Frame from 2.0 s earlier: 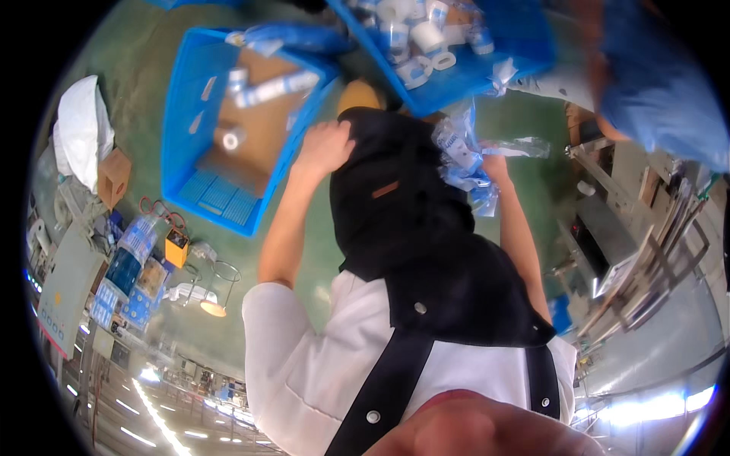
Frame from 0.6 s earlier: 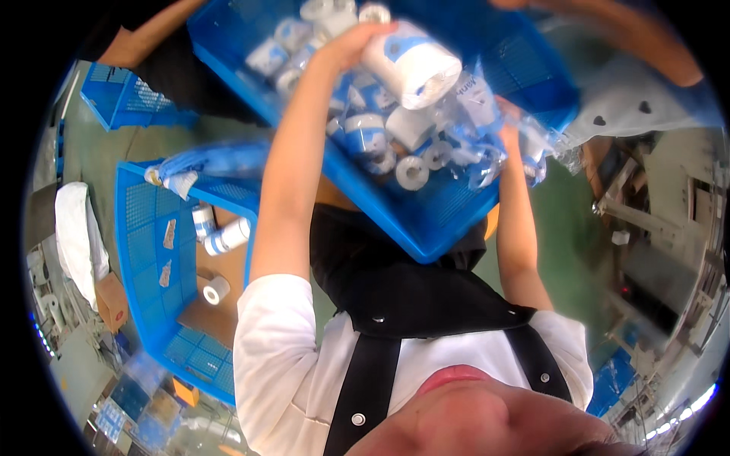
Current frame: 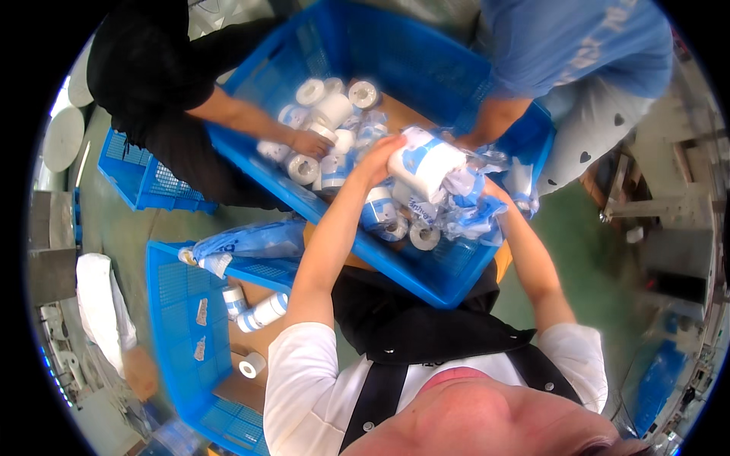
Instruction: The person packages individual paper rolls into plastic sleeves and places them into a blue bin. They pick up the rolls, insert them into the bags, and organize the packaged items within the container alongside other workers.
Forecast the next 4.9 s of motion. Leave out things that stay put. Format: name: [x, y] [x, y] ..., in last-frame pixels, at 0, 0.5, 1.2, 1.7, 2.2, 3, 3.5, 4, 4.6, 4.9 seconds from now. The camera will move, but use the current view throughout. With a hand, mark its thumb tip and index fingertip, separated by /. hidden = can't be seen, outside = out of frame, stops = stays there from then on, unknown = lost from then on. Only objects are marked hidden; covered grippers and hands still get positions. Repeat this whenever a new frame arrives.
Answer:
bunch of blue and clear plastic wrappers: [470, 205] [444, 191] [430, 170] [414, 176] [418, 194] [469, 154] [466, 161] [463, 169] [442, 147] [455, 165]
white paper roll: [427, 163] [408, 145] [388, 117] [377, 128] [373, 142] hidden hidden hidden hidden hidden
white paper roll: hidden hidden hidden hidden hidden hidden hidden hidden [381, 146] [400, 132]
left hand: [404, 138]/[414, 138] [374, 116]/[366, 123] [407, 148]/[416, 141] [351, 110]/[334, 104] [343, 112]/[343, 109] unknown
right hand: [455, 175]/[449, 179] [426, 155]/[421, 160] [402, 164]/[399, 163] [397, 168]/[393, 165] [396, 173]/[389, 166] [465, 121]/[465, 125] unknown

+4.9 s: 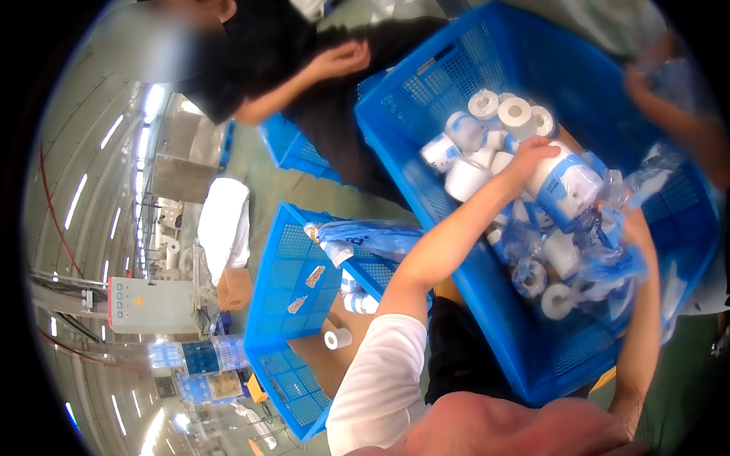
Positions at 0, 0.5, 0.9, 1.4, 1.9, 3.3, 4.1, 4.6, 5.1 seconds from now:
bunch of blue and clear plastic wrappers: [610, 245] [579, 261] [569, 261] [560, 279] [569, 272] [601, 269] [599, 252] [579, 264] [580, 248]
white paper roll: [565, 185] [555, 188] [541, 188] [534, 191] [523, 196] [582, 199] hidden hidden hidden
left hand: [555, 151]/[554, 144] [540, 138]/[550, 140] [528, 135]/[523, 131] [580, 256]/[602, 235] [535, 139]/[528, 137] [567, 120]/[546, 90] [448, 137]/[431, 135] [511, 205]/[507, 199] [505, 190]/[500, 173]
right hand: [596, 208]/[602, 188] [576, 222]/[589, 192] [560, 223]/[574, 210] [552, 220]/[556, 226] [557, 226]/[572, 221] [601, 212]/[602, 201] [594, 210]/[597, 203] [562, 225]/[567, 206] [570, 216]/[571, 205]

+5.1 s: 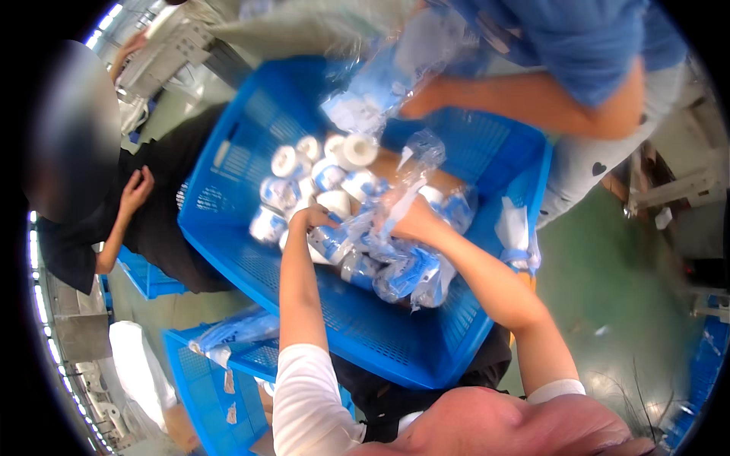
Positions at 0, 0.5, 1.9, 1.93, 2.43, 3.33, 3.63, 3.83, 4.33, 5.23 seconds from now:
bunch of blue and clear plastic wrappers: [405, 245] [414, 253] [427, 246] [426, 252] [402, 261] [435, 263] [450, 264] [430, 263] [393, 253] [417, 246]
white paper roll: [331, 242] [351, 214] [365, 197] [364, 196] [349, 204] hidden hidden hidden hidden hidden
white paper roll: [360, 270] [360, 270] [360, 270] [360, 270] [360, 270] [360, 270] [360, 270] [396, 284] [389, 268] [361, 209]
left hand: [330, 228]/[322, 214] [325, 178]/[337, 174] [411, 259]/[417, 234] [406, 261]/[413, 232] [326, 170]/[331, 172] [293, 206]/[274, 204] [328, 218]/[318, 207] [384, 285]/[381, 277] [381, 296]/[383, 284] [290, 187]/[308, 162]
right hand: [379, 225]/[377, 216] [377, 231]/[379, 206] [385, 216]/[383, 207] [383, 216]/[381, 208] [376, 227]/[374, 223] [423, 241]/[427, 233] [418, 212]/[426, 203] [412, 198]/[421, 194] [395, 186]/[396, 179] [393, 206]/[380, 191]

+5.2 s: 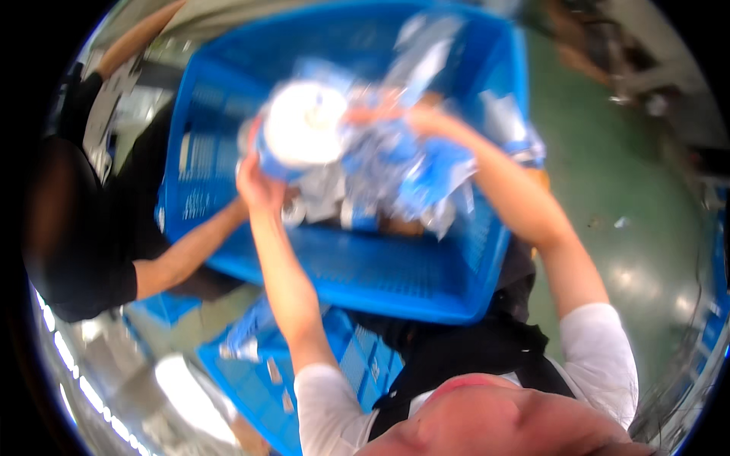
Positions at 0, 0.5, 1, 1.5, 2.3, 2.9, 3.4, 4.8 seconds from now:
bunch of blue and clear plastic wrappers: [405, 165] [404, 167] [406, 164] [404, 173] [412, 137] [414, 108] [401, 132] [442, 141]
white paper roll: [302, 128] [328, 135] [312, 138] [317, 155] [314, 144] [263, 105] [272, 137] [312, 155]
left hand: [250, 152]/[262, 122] [300, 143]/[293, 116] [278, 131]/[270, 124] [277, 147]/[270, 139] [293, 120]/[296, 120] [221, 102]/[241, 88] [283, 105]/[249, 103] [359, 145]/[345, 118]
right hand: [365, 131]/[347, 122] [355, 150]/[345, 145] [362, 145]/[357, 146] [354, 146]/[367, 132] [388, 131]/[381, 117] [398, 108]/[402, 104] [397, 122]/[400, 116] [437, 126]/[430, 101]

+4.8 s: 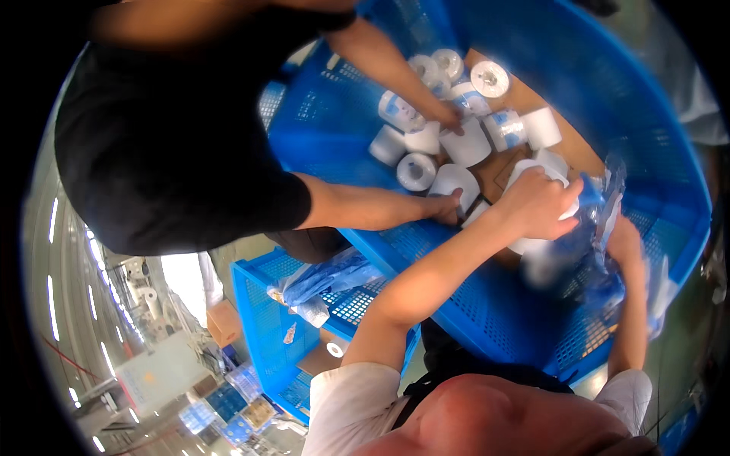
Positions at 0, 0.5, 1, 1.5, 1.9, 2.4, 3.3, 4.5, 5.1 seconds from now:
bunch of blue and clear plastic wrappers: [599, 239] [591, 244] [589, 238] [583, 224] [586, 223] [584, 226] stops
left hand: [569, 222]/[576, 184] [566, 212]/[570, 178] [569, 212]/[571, 175] [560, 206]/[562, 173] [564, 199]/[564, 170] stops
right hand: [605, 225]/[615, 198] [600, 225]/[604, 212] [604, 228]/[608, 207] [601, 226]/[605, 200] [598, 221]/[605, 202] [595, 226]/[603, 212] [595, 223]/[598, 218] [597, 223]/[602, 205] [598, 223]/[603, 202]

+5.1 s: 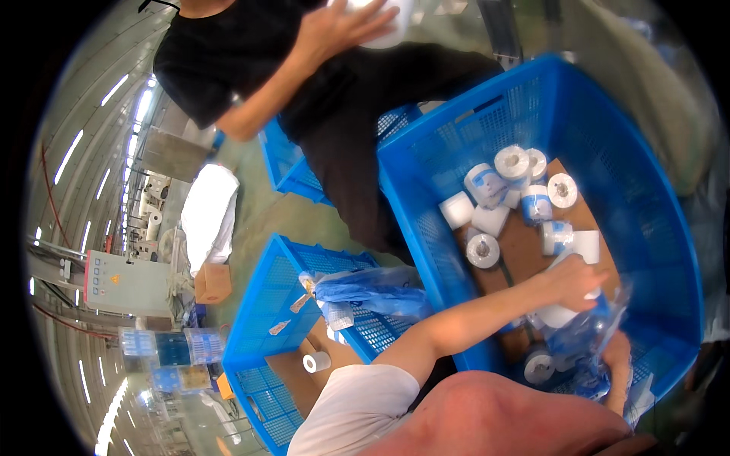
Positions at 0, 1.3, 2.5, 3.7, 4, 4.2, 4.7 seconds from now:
bunch of blue and clear plastic wrappers: [584, 340] [589, 338] [597, 321] [619, 341] [619, 344] [612, 343] [717, 162]
white paper roll: [565, 296] [539, 287] [533, 304] [570, 307] [571, 309] [566, 313] [579, 315]
left hand: [589, 302]/[597, 278] [558, 284]/[576, 255] [550, 300]/[569, 274] [593, 343]/[611, 316] [592, 345]/[612, 317] [585, 349]/[609, 320] [589, 355]/[611, 332]
right hand: [602, 340]/[612, 324] [592, 318]/[607, 304] [598, 304]/[616, 281] [628, 320]/[630, 317] [623, 327]/[628, 327] [620, 325]/[624, 329] [714, 197]/[718, 189]

